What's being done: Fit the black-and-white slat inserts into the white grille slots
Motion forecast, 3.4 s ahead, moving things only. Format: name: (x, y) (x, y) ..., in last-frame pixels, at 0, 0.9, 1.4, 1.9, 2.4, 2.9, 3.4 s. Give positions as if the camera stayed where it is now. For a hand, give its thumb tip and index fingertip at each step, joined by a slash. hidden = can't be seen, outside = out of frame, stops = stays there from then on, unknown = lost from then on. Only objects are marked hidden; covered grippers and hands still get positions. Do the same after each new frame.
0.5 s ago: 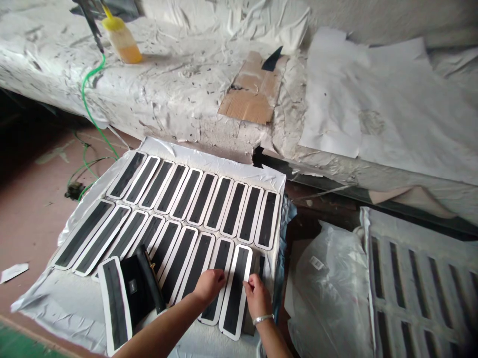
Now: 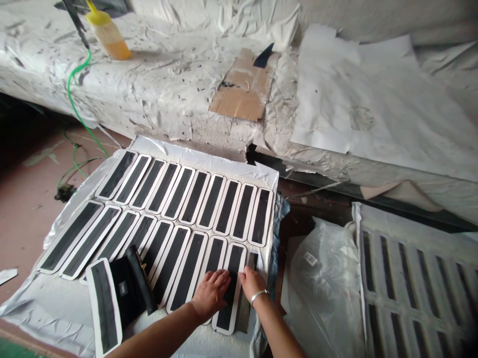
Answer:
stack of black-and-white slat inserts: (119, 296) (119, 296) (119, 296) (119, 296) (121, 284) (139, 319) outside
left hand: (226, 303)/(231, 279) (206, 293)/(218, 274) (219, 323)/(229, 294) (225, 349)/(235, 321) (138, 300)/(127, 286) unknown
right hand: (242, 273)/(242, 277) (234, 279)/(241, 287) (233, 274)/(238, 289) (237, 268)/(240, 262) (229, 283)/(229, 267) (198, 331)/(191, 307) outside/(174, 353)

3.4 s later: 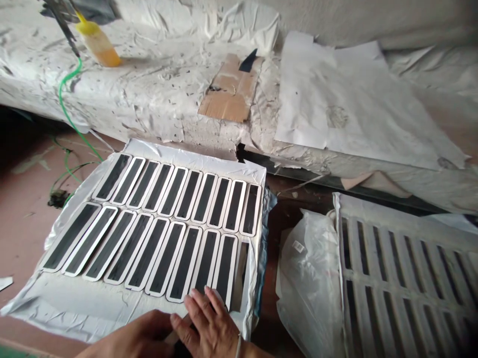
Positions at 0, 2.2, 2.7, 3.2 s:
left hand: (177, 351)/(182, 345) (228, 289)/(236, 273) (232, 297)/(237, 284) (233, 304)/(236, 282)
right hand: (182, 346)/(174, 318) (254, 278)/(253, 278) unknown

